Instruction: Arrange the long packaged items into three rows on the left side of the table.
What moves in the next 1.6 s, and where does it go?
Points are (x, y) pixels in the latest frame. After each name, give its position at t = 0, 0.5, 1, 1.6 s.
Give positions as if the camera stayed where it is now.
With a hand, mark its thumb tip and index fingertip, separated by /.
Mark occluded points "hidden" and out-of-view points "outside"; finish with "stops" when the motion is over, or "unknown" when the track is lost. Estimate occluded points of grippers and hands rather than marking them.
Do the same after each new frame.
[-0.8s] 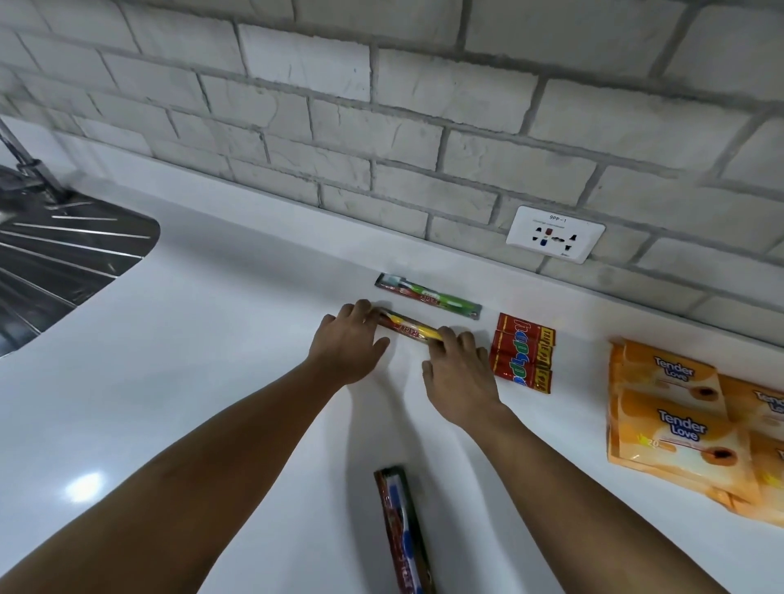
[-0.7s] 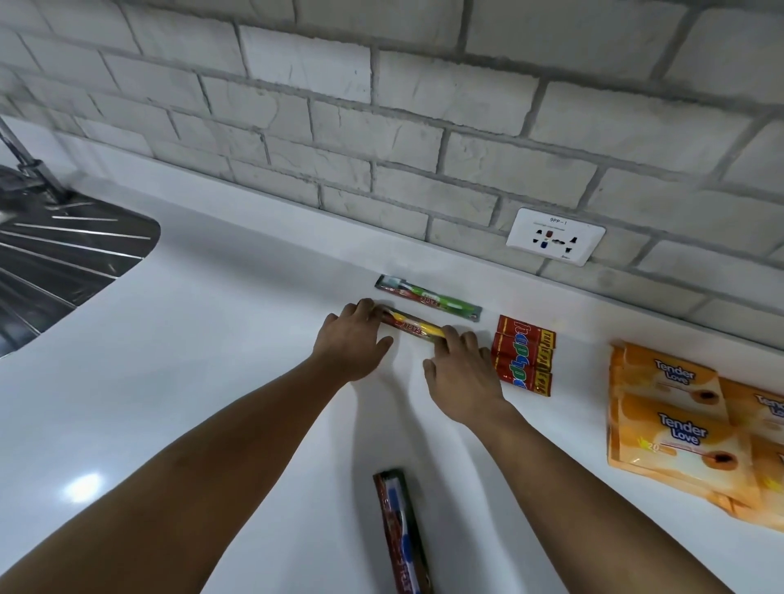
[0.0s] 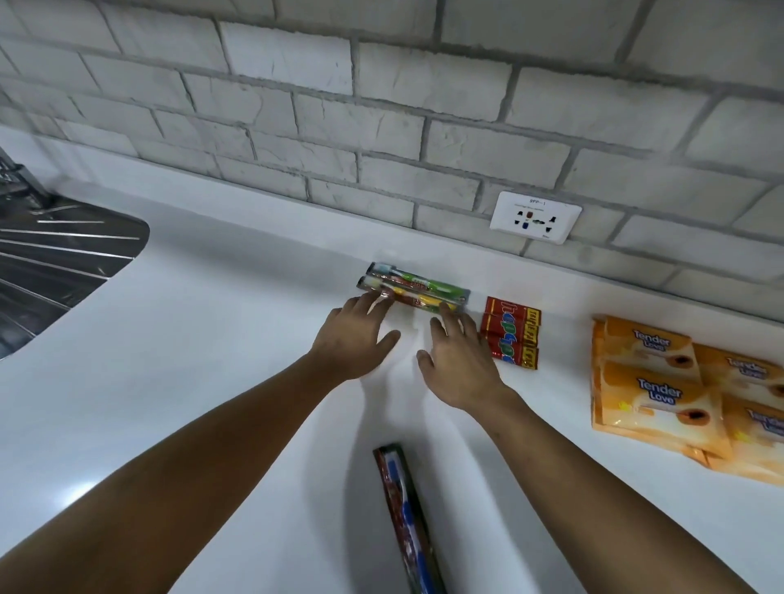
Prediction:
packaged blue toothbrush: (410, 524) (413, 520) (400, 442) (395, 346)
left hand: (395, 334)/(388, 299) (388, 506)/(405, 471) (370, 477)/(375, 436) (369, 357)/(363, 331)
right hand: (420, 349)/(434, 317) (398, 550)/(419, 501) (432, 514)/(418, 464) (414, 391)/(420, 363)

